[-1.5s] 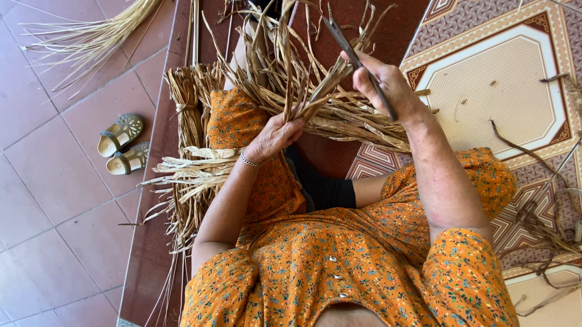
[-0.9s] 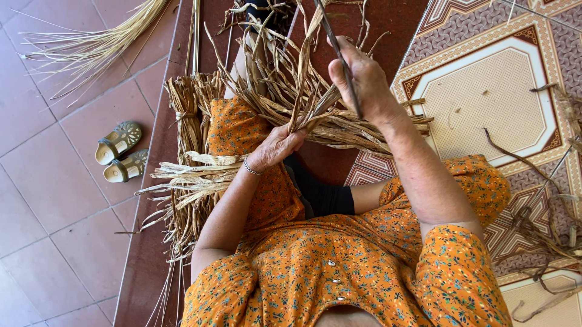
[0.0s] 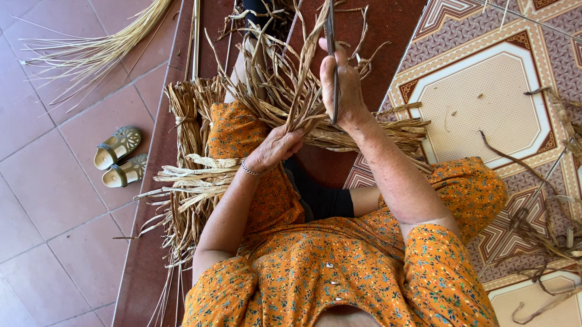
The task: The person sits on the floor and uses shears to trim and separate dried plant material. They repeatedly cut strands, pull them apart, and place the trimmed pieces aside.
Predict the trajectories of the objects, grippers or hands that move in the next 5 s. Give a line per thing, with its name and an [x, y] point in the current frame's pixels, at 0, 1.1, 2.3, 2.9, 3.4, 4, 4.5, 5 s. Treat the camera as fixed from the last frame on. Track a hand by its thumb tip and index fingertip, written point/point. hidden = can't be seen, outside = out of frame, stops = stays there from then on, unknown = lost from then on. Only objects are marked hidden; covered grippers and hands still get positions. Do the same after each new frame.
black metal shears: [333, 56] [371, 94] [408, 79] [385, 91] [397, 87] [352, 126] [346, 123] [338, 127]
bundle of dried plant stalks: [293, 123] [269, 117] [270, 119] [272, 126] [271, 120] [267, 109] [272, 116] [271, 118]
left hand: [301, 129]/[302, 140] [273, 115]/[277, 132] [276, 122]/[275, 136] [283, 132]/[283, 133] [279, 124]/[280, 134] [275, 113]/[273, 126] [280, 121]/[284, 131] [283, 124]/[283, 132]
right hand: [331, 61]/[323, 41] [381, 88]/[357, 91] [409, 78]/[390, 74] [384, 87]/[374, 86] [406, 76]/[382, 81] [362, 119]/[334, 131] [353, 112]/[327, 124] [358, 110]/[315, 131]

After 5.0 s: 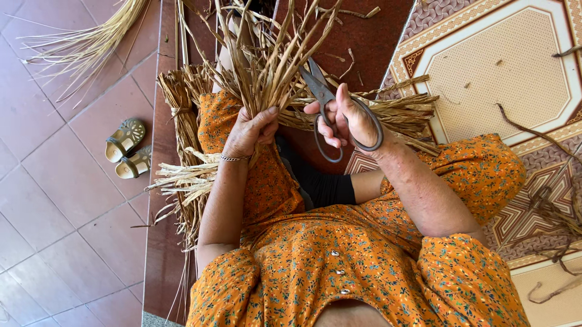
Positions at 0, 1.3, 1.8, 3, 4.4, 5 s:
black metal shears: [331, 104] [344, 92] [342, 91] [359, 91] [418, 41] [319, 25]
bundle of dried plant stalks: [258, 104] [256, 103] [260, 102] [244, 91] [264, 105] [270, 131]
left hand: [273, 109]/[274, 118] [268, 105]/[270, 115] [271, 107]/[286, 111] [251, 93]/[268, 94] [283, 112]/[285, 116] [288, 140]/[285, 147]
right hand: [350, 84]/[307, 112] [340, 90]/[330, 85] [342, 87]/[326, 96] [366, 73]/[339, 96] [429, 32]/[398, 24] [302, 9]/[311, 36]

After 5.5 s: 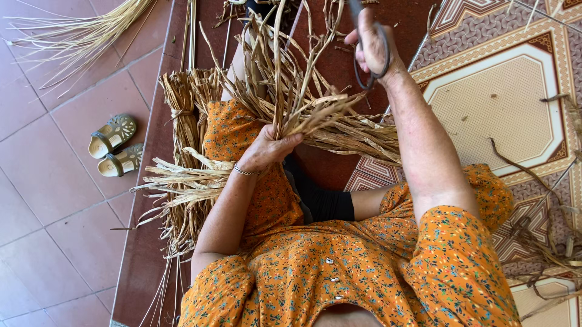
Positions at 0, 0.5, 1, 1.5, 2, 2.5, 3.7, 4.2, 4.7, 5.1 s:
black metal shears: [366, 38] [449, 43] [394, 85] [378, 137] [414, 87] [389, 122] [413, 72] [467, 62] [445, 65] [367, 105]
bundle of dried plant stalks: [284, 127] [274, 111] [242, 87] [256, 106] [299, 125] [311, 139] [288, 122] [250, 96] [228, 78] [212, 66]
left hand: [299, 138]/[295, 148] [286, 118]/[291, 123] [228, 87]/[264, 87] [258, 109]/[282, 108] [310, 134]/[313, 119] [310, 147]/[315, 128] [295, 133]/[293, 147] [253, 92]/[253, 118] [236, 83]/[260, 73] [211, 65]/[243, 51]
right hand: [376, 11]/[355, 41] [459, 17]/[433, 28] [398, 75]/[374, 85] [365, 147]/[352, 123] [404, 107]/[391, 85] [380, 132]/[371, 109] [434, 59]/[386, 67] [451, 63]/[467, 50] [432, 58]/[438, 45] [362, 105]/[349, 96]

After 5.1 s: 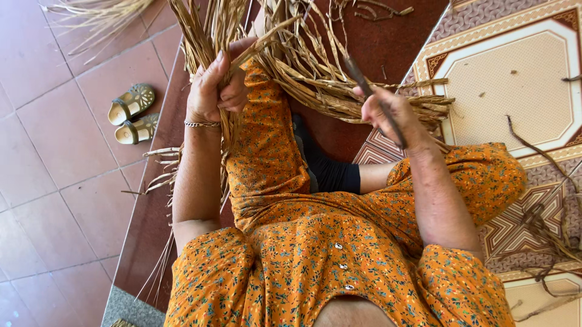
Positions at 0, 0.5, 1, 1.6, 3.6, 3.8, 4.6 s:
black metal shears: [375, 102] [387, 65] [375, 56] [400, 44] [485, 74] [484, 70] [486, 34]
bundle of dried plant stalks: [218, 56] [241, 81] [269, 88] [290, 102] [330, 50] [331, 58] [331, 58]
left hand: [217, 55]/[250, 42] [248, 90]/[275, 80] [284, 95]/[306, 90] [310, 110]/[324, 101] [288, 22]/[289, 26] [297, 59]/[290, 52] [383, 81]/[403, 48]
right hand: [369, 102]/[356, 93] [408, 68]/[360, 52] [380, 52]/[354, 48] [396, 53]/[389, 22] [495, 58]/[501, 61] [488, 58]/[500, 65] [471, 43]/[496, 21]

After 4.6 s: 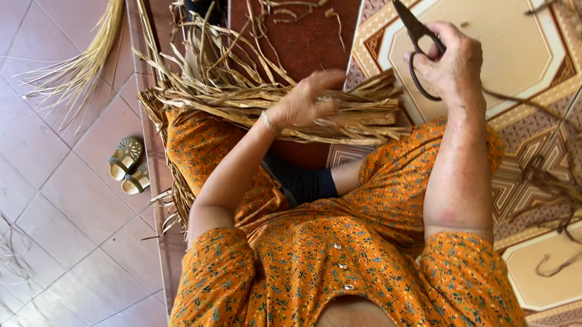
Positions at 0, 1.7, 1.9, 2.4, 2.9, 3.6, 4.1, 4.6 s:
black metal shears: [422, 45] [415, 52] [414, 49] [420, 45] [427, 45] [438, 23] outside outside
left hand: [336, 106]/[347, 73] [293, 42]/[287, 19] [269, 37]/[268, 21] outside outside [300, 28]/[304, 2] [337, 48]/[337, 44] [351, 52]/[357, 44]
right hand: [411, 55]/[428, 32] [400, 55]/[408, 25] [400, 57]/[410, 27] [405, 62]/[418, 27] [408, 60]/[425, 25] [429, 31]/[441, 1] outside unknown

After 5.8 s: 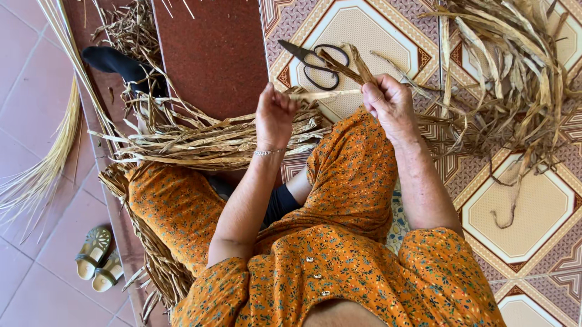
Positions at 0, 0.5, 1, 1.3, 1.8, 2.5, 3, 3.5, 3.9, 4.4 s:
small handful of dried plant strands: [377, 91] [368, 99] [339, 100] [331, 103] [333, 116] [325, 158] [324, 158] [334, 157] [354, 163] [346, 152]
small handful of dried plant strands: hidden hidden hidden hidden hidden hidden [467, 53] [413, 84] [377, 80] [362, 86]
left hand: [272, 84]/[282, 101] [240, 71]/[249, 64] [300, 90]/[305, 77] [303, 87]/[312, 85] [248, 75]/[255, 82] [280, 84]/[291, 82] [303, 101]/[311, 93] [319, 98]/[325, 95] [360, 100]/[360, 100] [336, 89]/[336, 91]
right hand: [365, 87]/[364, 92] [359, 96]/[358, 99] [336, 100]/[338, 98] [329, 103]/[331, 98] [400, 118]/[404, 122] [474, 78]/[500, 72] [451, 51]/[467, 48] [398, 75]/[400, 74] [363, 83]/[365, 76] [356, 94]/[359, 82]

